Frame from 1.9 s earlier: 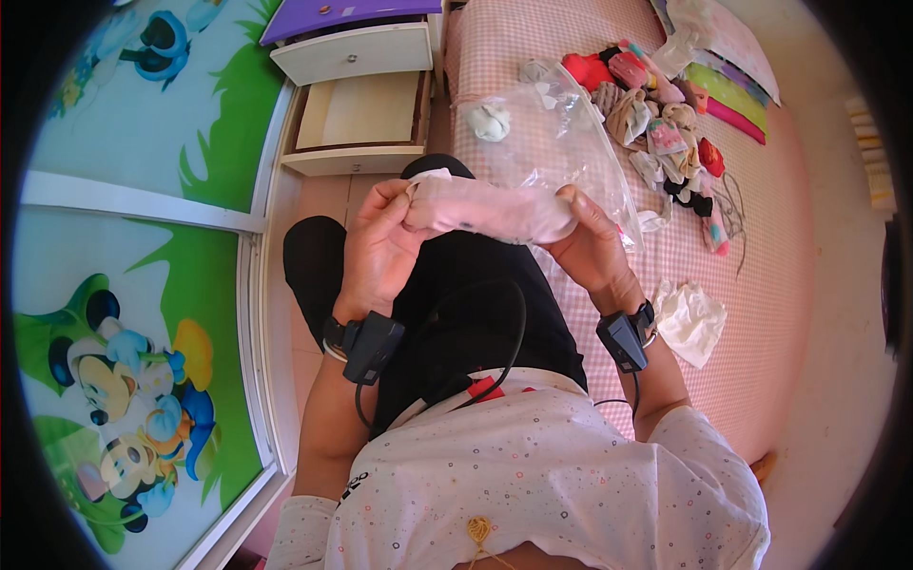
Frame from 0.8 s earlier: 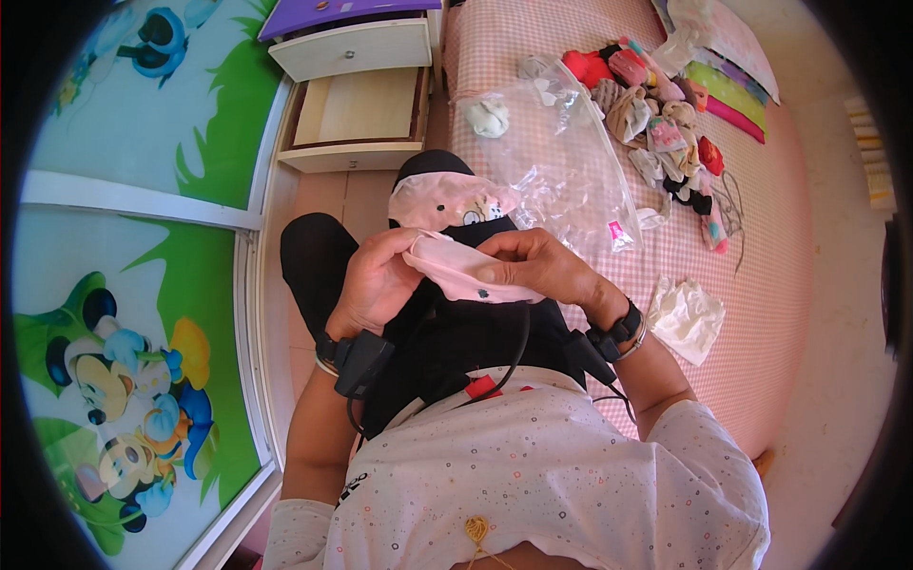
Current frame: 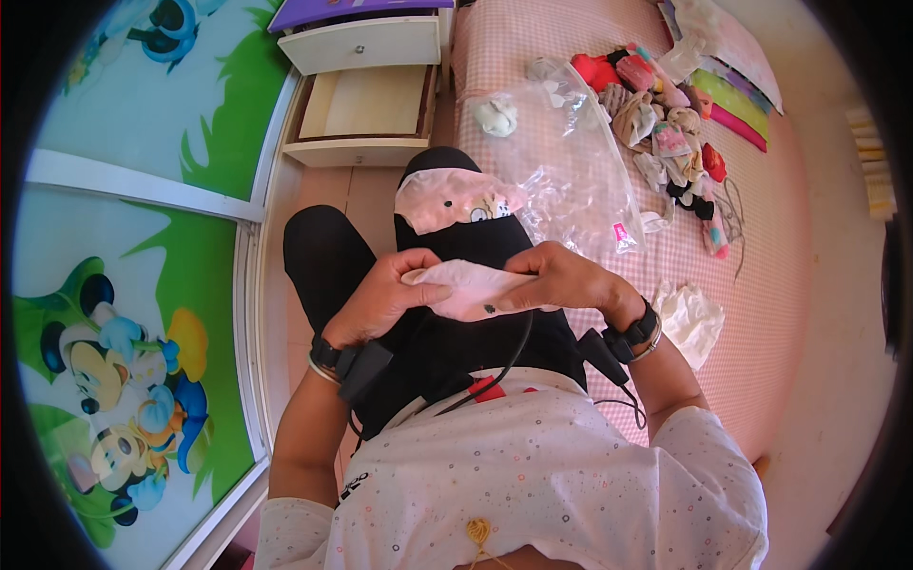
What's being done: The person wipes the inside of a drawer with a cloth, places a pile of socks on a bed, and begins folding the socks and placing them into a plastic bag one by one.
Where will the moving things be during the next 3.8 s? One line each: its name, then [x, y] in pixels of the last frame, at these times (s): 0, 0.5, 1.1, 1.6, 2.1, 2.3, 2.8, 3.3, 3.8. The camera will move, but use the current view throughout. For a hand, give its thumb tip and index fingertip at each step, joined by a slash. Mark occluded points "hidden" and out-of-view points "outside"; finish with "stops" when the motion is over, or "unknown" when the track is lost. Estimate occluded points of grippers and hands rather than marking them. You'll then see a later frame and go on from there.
pale pink ankle sock: [471, 291] [452, 214] [453, 190] [467, 189] [478, 189] [482, 190] [474, 191] [459, 200] [466, 201]
pale pink ankle sock: [454, 199] [454, 199] [454, 199] [454, 199] [497, 186] [498, 186] [480, 181] [457, 189] [465, 196]
left hand: [449, 292]/[449, 281] [393, 195]/[394, 194] [409, 180]/[394, 165] [456, 208]/[446, 189] [466, 212]/[454, 175] [473, 213]/[460, 174] [497, 231]/[510, 209] [448, 211]/[443, 196] [450, 203]/[435, 202]
right hand: [506, 305]/[508, 297] [511, 211]/[514, 211] [500, 183]/[511, 188] [505, 176]/[508, 177] [516, 184]/[516, 187] [530, 179]/[536, 181] [537, 185]/[548, 183] [486, 191]/[490, 196] [489, 199]/[504, 182]

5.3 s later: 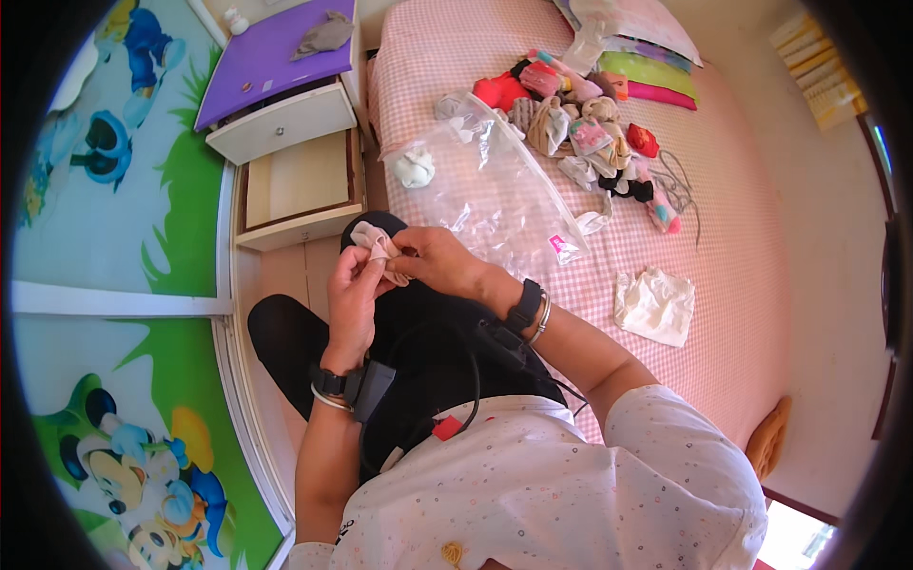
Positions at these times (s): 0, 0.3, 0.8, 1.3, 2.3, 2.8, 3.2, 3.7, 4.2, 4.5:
pale pink ankle sock: [377, 247] [375, 240] [387, 239] [380, 269] [378, 251] [356, 241] [363, 255] [455, 240] [546, 194] [558, 187]
pale pink ankle sock: [377, 249] [372, 243] [385, 241] [386, 266] [382, 249] [359, 240] [365, 254] [455, 241] [545, 197] [557, 192]
left hand: [379, 252]/[384, 261] [379, 254]/[379, 261] [365, 252]/[367, 256] [358, 238]/[363, 237] [381, 256]/[385, 247] [360, 245]/[359, 231] [364, 253]/[364, 237] [437, 251]/[435, 240] [466, 229]/[466, 230] [493, 198]/[493, 209]
right hand: [392, 265]/[399, 259] [384, 260]/[395, 251] [401, 247]/[390, 239] [406, 260]/[389, 258] [393, 265]/[382, 238] [385, 271]/[394, 258] [400, 264]/[408, 257] [458, 244]/[451, 232] [543, 202]/[542, 202] [558, 196]/[534, 192]

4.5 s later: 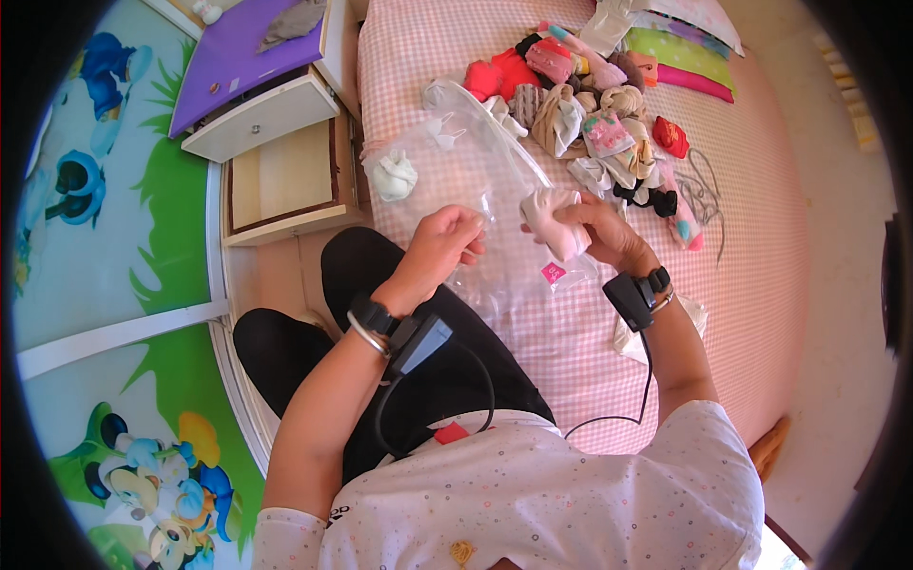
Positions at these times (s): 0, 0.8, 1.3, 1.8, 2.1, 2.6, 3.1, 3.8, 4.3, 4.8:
pale pink ankle sock: [555, 222] [466, 167] [431, 161] [437, 155] [438, 153] [444, 143] stops
pale pink ankle sock: [555, 222] [466, 167] [431, 161] [437, 155] [438, 153] [444, 143] stops
clear plastic zip bag: [474, 192] [459, 191] [444, 188] [463, 196] [459, 188] [491, 188] stops
red sock with green heel and toe: [606, 135] [606, 135] [606, 135] [606, 135] [606, 135] [606, 135] [613, 138] [498, 240] [422, 258] [415, 251]
left hand: [480, 218]/[482, 227] [501, 218]/[490, 220] [502, 218]/[493, 217] [453, 195]/[450, 185] [441, 222]/[439, 203] [443, 223]/[429, 188] [428, 223]/[428, 207] [474, 249]/[475, 190] [391, 246]/[407, 229] [406, 252]/[413, 250]
right hand: [560, 217]/[534, 204] [468, 177]/[464, 167] [441, 165]/[444, 156] [447, 159]/[446, 159] [452, 159]/[457, 148] [484, 169]/[480, 170] [610, 142]/[623, 138] [514, 213]/[486, 235] [461, 280]/[456, 258] [439, 267]/[442, 262]

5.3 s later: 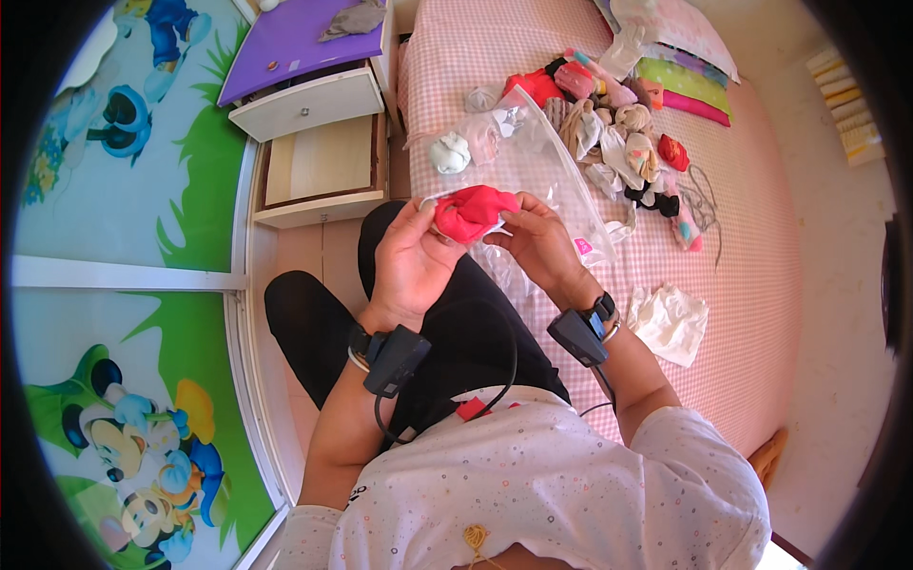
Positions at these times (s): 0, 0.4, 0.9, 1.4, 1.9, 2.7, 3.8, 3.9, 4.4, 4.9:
red sock with green heel and toe: [472, 214] [482, 248] [483, 224] [389, 237] [421, 218] [428, 237] [437, 261] [439, 263] [444, 266] [431, 261]
left hand: [427, 204]/[439, 194] [445, 218]/[463, 220] [428, 214]/[448, 208] [340, 199]/[353, 189] [341, 197]/[350, 191] [330, 219]/[336, 204] [351, 258]/[360, 255] [356, 264]/[364, 263] [365, 261]/[367, 274] [324, 258]/[343, 251]
right hand: [509, 207]/[507, 212] [502, 204]/[503, 209] [531, 197]/[498, 195] [532, 203]/[534, 216] [482, 225]/[473, 218] [488, 245]/[487, 243] [493, 261]/[502, 265] [493, 256]/[501, 259] [510, 265]/[516, 258] [504, 266]/[509, 264]

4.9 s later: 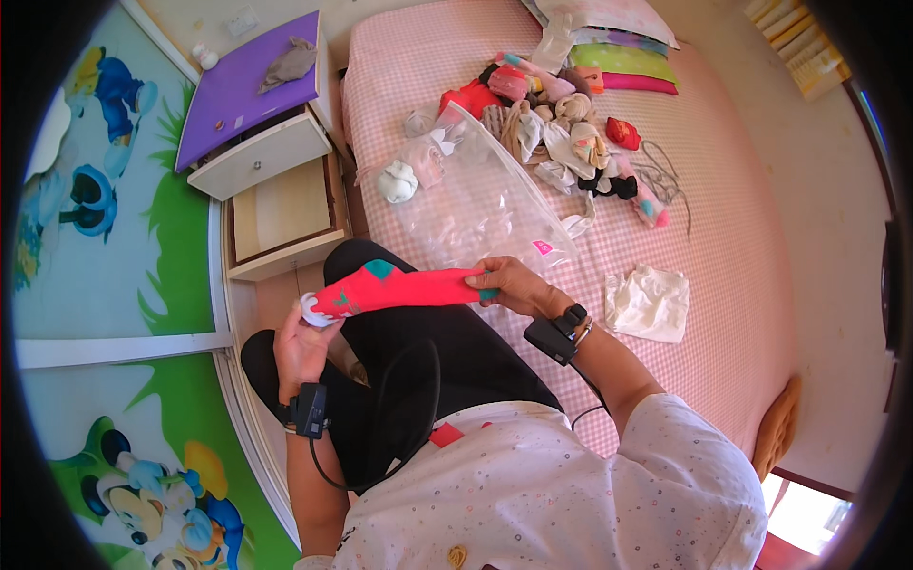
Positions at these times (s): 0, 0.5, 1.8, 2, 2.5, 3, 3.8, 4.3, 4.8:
red sock with green heel and toe: [397, 289] [390, 277] [401, 281] [390, 270] [363, 271] [350, 284] [373, 288] [368, 294] [376, 291]
left hand: [294, 304]/[312, 294] [296, 296]/[310, 284] [363, 269]/[351, 260] [352, 264]/[347, 267] [302, 283]/[313, 285] [325, 297]/[336, 291] [348, 286]/[358, 284] [336, 301]/[350, 296] [346, 300]/[353, 290]
right hand: [469, 280]/[473, 278] [477, 267]/[474, 259] [460, 279]/[460, 275] [466, 252]/[468, 251] [463, 197]/[463, 204] [411, 233]/[410, 227] [404, 308]/[415, 315] [413, 343]/[429, 339] [370, 227]/[385, 216]

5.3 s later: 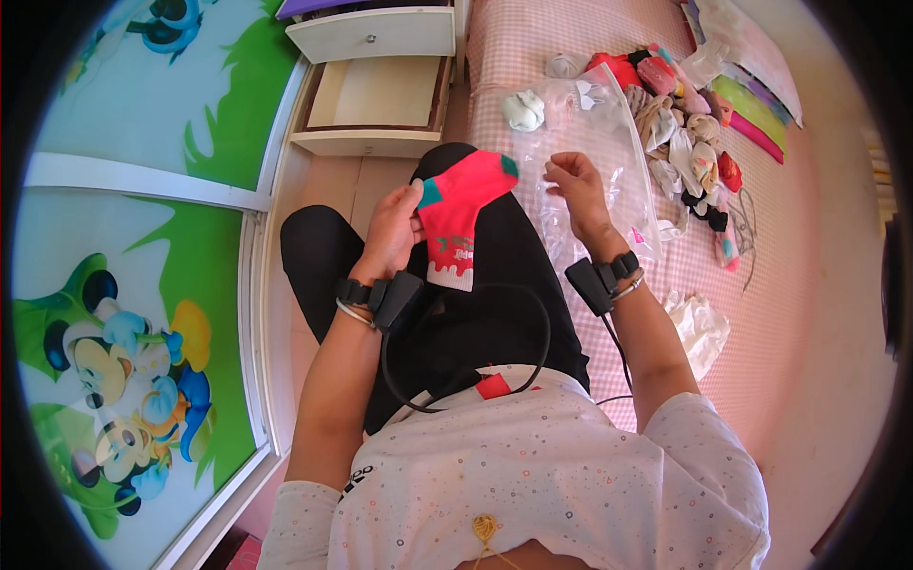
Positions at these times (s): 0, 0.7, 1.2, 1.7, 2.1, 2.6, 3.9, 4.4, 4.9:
red sock with green heel and toe: [456, 208] [443, 205] [453, 191] [445, 193] [446, 193] [445, 191] [445, 199] stops
white sock with pastel print: [703, 164] [703, 164] [703, 164] [699, 161] [692, 186] [751, 208] hidden hidden hidden
beige stockings: [653, 123] [653, 123] [653, 123] [653, 123] [675, 155] [688, 165] [687, 175] [718, 198] [718, 198]
rolled coral pink socks: [656, 76] [656, 76] [656, 76] [656, 76] [656, 76] [656, 76] [656, 76] [644, 78] [669, 145]
left hand: [421, 183]/[435, 192] [407, 204]/[407, 202] [441, 224]/[429, 234] [432, 232]/[428, 249] stops
right hand: [549, 166]/[552, 159] [444, 224]/[455, 154] [492, 244]/[499, 198] [675, 169]/[689, 147] [686, 202]/[690, 194] [753, 220]/[746, 217] [717, 175]/[717, 175] [643, 98]/[661, 71] [700, 172]/[699, 163]

